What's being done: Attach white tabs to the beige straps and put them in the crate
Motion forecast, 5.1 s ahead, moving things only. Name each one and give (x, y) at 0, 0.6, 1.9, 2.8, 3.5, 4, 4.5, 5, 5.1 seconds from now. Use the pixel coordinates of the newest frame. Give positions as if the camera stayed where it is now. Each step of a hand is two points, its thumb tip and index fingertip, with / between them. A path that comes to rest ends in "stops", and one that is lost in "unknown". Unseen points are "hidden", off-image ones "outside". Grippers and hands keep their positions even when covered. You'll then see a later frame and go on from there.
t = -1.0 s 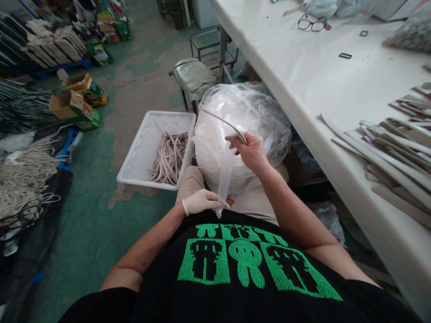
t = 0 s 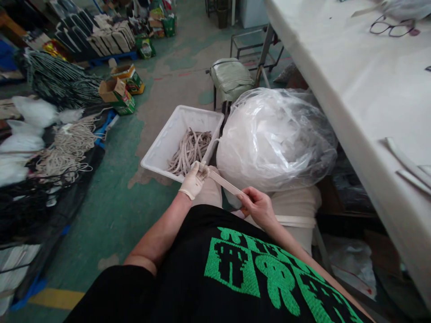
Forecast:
beige strap: (230, 187) (230, 187) (223, 184) (224, 192) (225, 196) (227, 194) (228, 194) (233, 197) (236, 200)
translucent white strip: (209, 154) (209, 157) (205, 163) (199, 170) (200, 169) (203, 172) (206, 173) (210, 181) (211, 181)
left hand: (198, 161)/(202, 164) (205, 165)/(209, 166) (220, 177)/(223, 177) (215, 179)/(216, 177) (214, 178)/(215, 176) (221, 183)/(223, 182) (219, 178)/(220, 176) (236, 195)/(238, 194) (232, 193)/(235, 192)
right hand: (236, 195)/(240, 201) (233, 192)/(237, 198) (226, 188)/(229, 195) (227, 195)/(235, 205) (225, 200)/(235, 210) (230, 199)/(240, 210) (231, 200)/(241, 211) (234, 199)/(237, 212) (239, 195)/(237, 205)

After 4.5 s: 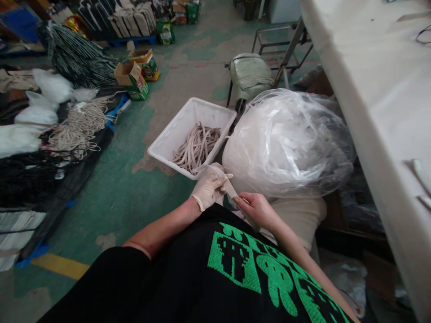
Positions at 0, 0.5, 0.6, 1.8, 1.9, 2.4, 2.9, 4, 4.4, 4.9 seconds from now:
beige strap: (232, 193) (237, 197) (240, 200) (234, 219) (225, 211) (241, 212) (257, 199) (197, 149) hidden hidden
translucent white strip: (213, 169) (216, 178) (217, 177) (215, 184) (219, 172) (252, 190) (259, 195) (196, 143) hidden hidden
translucent white strip: hidden hidden hidden hidden hidden hidden hidden hidden (284, 154) (281, 191)
left hand: (226, 176)/(226, 174) (241, 195)/(242, 195) (237, 192)/(240, 192) (209, 158)/(213, 153) (222, 162)/(227, 158) (240, 200)/(244, 201) (257, 185)/(259, 179) (194, 100)/(184, 95) (274, 153)/(285, 139) (282, 179)/(292, 182)
right hand: (235, 199)/(243, 212) (239, 199)/(239, 212) (244, 196)/(240, 205) (257, 214)/(250, 217) (261, 196)/(249, 198) (305, 156)/(285, 158) (279, 172)/(263, 171) (235, 189)/(228, 183) (241, 200)/(234, 197) (293, 195)/(272, 196)

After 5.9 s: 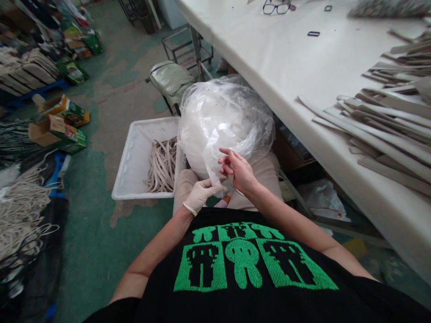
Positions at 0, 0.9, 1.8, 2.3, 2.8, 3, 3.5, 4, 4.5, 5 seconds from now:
beige strap: hidden (240, 170) (238, 188) (233, 197) (178, 205) (212, 201) (190, 200) (194, 197) (199, 197) (215, 192)
translucent white strip: (212, 166) (204, 156) (208, 158) (168, 150) (164, 182) (154, 198) (162, 189) (173, 187) (176, 182) (179, 183)
left hand: (224, 188)/(224, 183) (212, 164)/(215, 167) (213, 163)/(215, 166) (165, 188)/(170, 183) (142, 202)/(145, 197) (166, 195)/(169, 189) (177, 189)/(181, 182) (185, 188)/(189, 182) (181, 185)/(185, 177) (183, 183)/(189, 175)
right hand: (226, 150)/(220, 151) (247, 176)/(241, 173) (245, 195)/(242, 196) (206, 196)/(203, 199) (193, 199)/(202, 206) (191, 198)/(198, 203) (200, 194)/(193, 186) (210, 192)/(202, 181) (220, 204)/(214, 199) (251, 193)/(242, 192)

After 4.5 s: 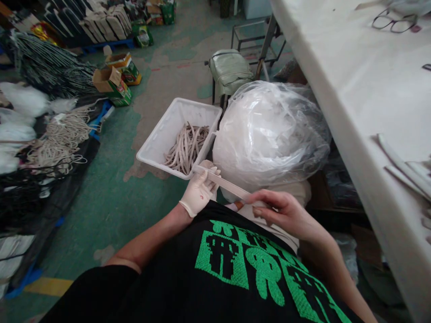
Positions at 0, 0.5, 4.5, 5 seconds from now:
beige strap: (239, 192) (267, 193) hidden hidden
right hand: (249, 207)/(242, 200) (298, 213)/(292, 207) outside outside

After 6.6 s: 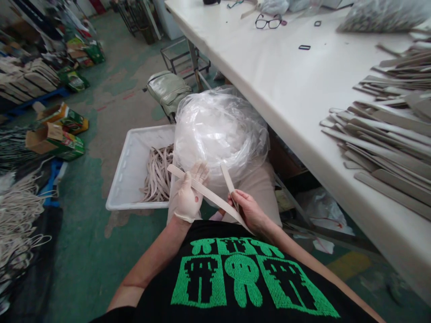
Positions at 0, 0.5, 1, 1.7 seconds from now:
handful of beige straps: (226, 205) (236, 205) (410, 208) outside
left hand: (191, 171)/(203, 163) (233, 197)/(239, 191) (225, 186)/(236, 196) (230, 194)/(235, 199)
right hand: (230, 192)/(229, 200) (228, 212)/(221, 211) (398, 204)/(385, 204) (424, 213)/outside

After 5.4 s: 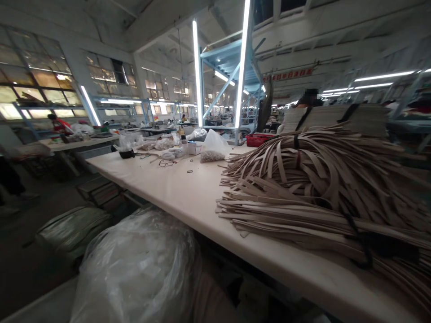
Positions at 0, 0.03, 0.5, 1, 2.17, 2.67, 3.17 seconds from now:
handful of beige straps: hidden hidden outside outside hidden outside (189, 311)
translucent white strip: hidden hidden hidden hidden (146, 258) outside outside

